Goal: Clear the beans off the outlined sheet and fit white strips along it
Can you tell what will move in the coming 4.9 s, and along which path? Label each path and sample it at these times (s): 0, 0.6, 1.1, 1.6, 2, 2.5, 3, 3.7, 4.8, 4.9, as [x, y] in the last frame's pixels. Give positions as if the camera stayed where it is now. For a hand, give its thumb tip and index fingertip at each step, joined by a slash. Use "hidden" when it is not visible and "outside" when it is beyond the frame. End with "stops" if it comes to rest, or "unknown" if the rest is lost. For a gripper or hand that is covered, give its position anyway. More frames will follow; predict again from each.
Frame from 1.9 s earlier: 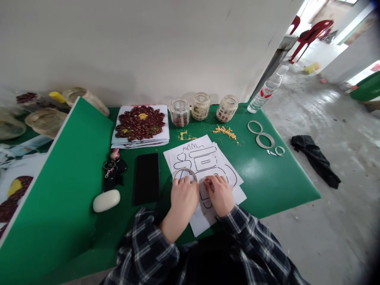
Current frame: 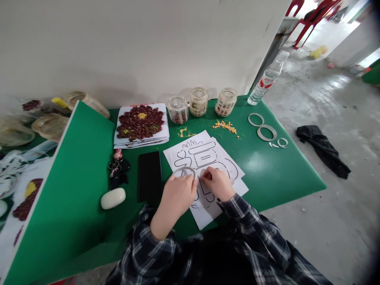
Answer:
white tape roll: [183, 177] [197, 171] [192, 171] [188, 179] stops
left hand: [197, 180]/[193, 188] [208, 180]/[202, 185] [203, 176]/[195, 185] [201, 185]/[195, 193] [197, 183]/[193, 193] [200, 181]/[194, 192] [201, 181]/[194, 192] stops
right hand: [203, 178]/[204, 179] [211, 176]/[211, 174] [229, 168]/[229, 172] [228, 172]/[228, 174] [228, 171]/[227, 173] [227, 171]/[227, 173] [228, 171]/[228, 173] [228, 170]/[229, 172] [223, 174]/[222, 174] [218, 175]/[217, 177]

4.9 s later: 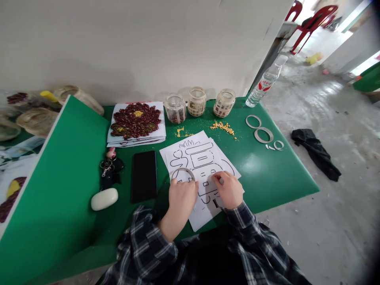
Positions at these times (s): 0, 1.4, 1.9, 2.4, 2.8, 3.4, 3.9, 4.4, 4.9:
white tape roll: [183, 179] [183, 180] [175, 173] [194, 170] [195, 173] [192, 174] [195, 175] stops
left hand: [197, 182]/[192, 191] [192, 186]/[192, 190] [191, 178]/[186, 185] [202, 180]/[200, 186] [204, 179]/[200, 184] [204, 180]/[200, 185] [208, 181]/[204, 185] [211, 180]/[206, 187] [212, 180]/[206, 186]
right hand: [215, 176]/[213, 178] [202, 181]/[203, 183] [198, 181]/[202, 182] [207, 176]/[208, 175] [214, 175]/[215, 177] [223, 173]/[223, 177] [224, 175]/[224, 178] [224, 175]/[224, 178] [225, 175]/[228, 174]

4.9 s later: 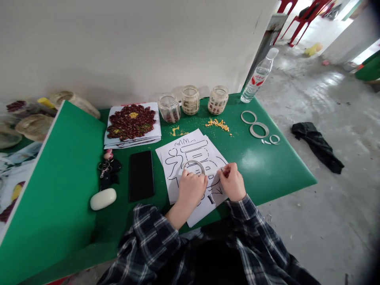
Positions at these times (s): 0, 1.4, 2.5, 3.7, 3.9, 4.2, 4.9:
white tape roll: [194, 172] [210, 178] [198, 172] [198, 172] [199, 172] [199, 172] [205, 178]
left hand: [207, 176]/[202, 183] [219, 184]/[212, 193] [211, 178]/[206, 183] [211, 178]/[206, 184] [212, 178]/[207, 184] [212, 179]/[207, 183] [216, 184]/[210, 190]
right hand: [220, 171]/[223, 170] [215, 172]/[217, 174] [220, 172]/[221, 177] [222, 172]/[221, 171] [219, 173]/[219, 173] stops

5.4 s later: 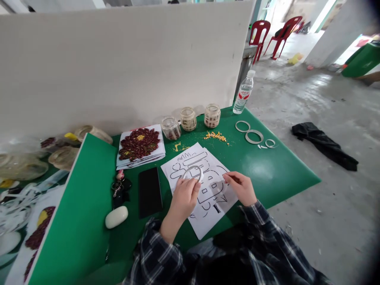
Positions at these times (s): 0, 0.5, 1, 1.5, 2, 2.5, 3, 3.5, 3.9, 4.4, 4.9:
white tape roll: [192, 176] [195, 178] [189, 184] [191, 184] [191, 185] [191, 185] [192, 185] [193, 184] [194, 183] [190, 178] [194, 181]
left hand: [198, 183]/[197, 192] [201, 186]/[198, 196] [201, 188]/[198, 195] [202, 189]/[200, 196] [203, 189]/[200, 196] [203, 189]/[200, 196] [204, 187]/[200, 194] [204, 185]/[201, 193] [205, 185]/[202, 194] [197, 182]/[194, 194] [203, 187]/[199, 196]
right hand: [224, 175]/[222, 176] [207, 180]/[208, 182] [212, 184]/[213, 187] [212, 184]/[212, 188] [213, 183]/[216, 184] [209, 186]/[209, 188] [209, 189]/[210, 182] [209, 189]/[210, 182] [209, 189]/[210, 182] [210, 191]/[210, 183] [211, 180]/[211, 181]

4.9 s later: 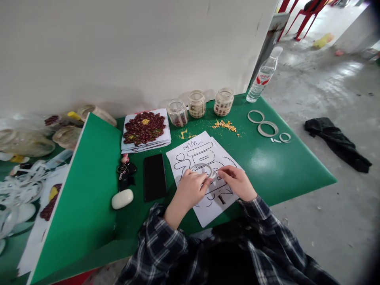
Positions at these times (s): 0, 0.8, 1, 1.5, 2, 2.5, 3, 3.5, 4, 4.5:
white tape roll: [201, 172] [198, 177] [197, 177] [198, 177] [198, 177] [201, 179] [202, 180] [195, 167] [203, 168] [200, 174]
left hand: [211, 179]/[206, 187] [210, 181]/[205, 189] [210, 181]/[205, 189] [211, 182]/[205, 188] [211, 182]/[205, 190] [213, 183]/[207, 191] [214, 185]/[206, 194] [202, 173]/[200, 182] [210, 177]/[206, 184] [211, 180]/[207, 185]
right hand: [219, 172]/[218, 173] [219, 176]/[217, 179] [218, 176]/[217, 179] [221, 173]/[219, 173] [214, 178]/[216, 179] [218, 178]/[218, 180] [218, 178]/[217, 178] [220, 182]/[221, 175] [219, 173]/[216, 171] [218, 176]/[219, 179]

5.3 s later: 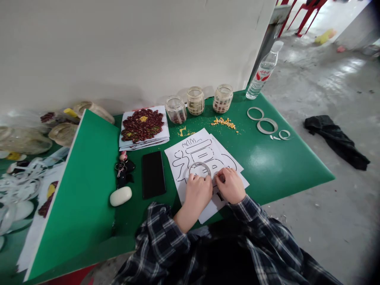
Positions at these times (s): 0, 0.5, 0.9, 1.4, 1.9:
white tape roll: [200, 173] [200, 174] [200, 173] [202, 177] [186, 169]
left hand: [209, 181]/[207, 185] [209, 181]/[208, 185] [210, 181]/[207, 185] [210, 183]/[209, 186] [204, 180]/[195, 178]
right hand: [218, 175]/[219, 178] [216, 176]/[216, 176] [215, 177]/[215, 178] [218, 177]/[216, 178] [230, 165]/[230, 163]

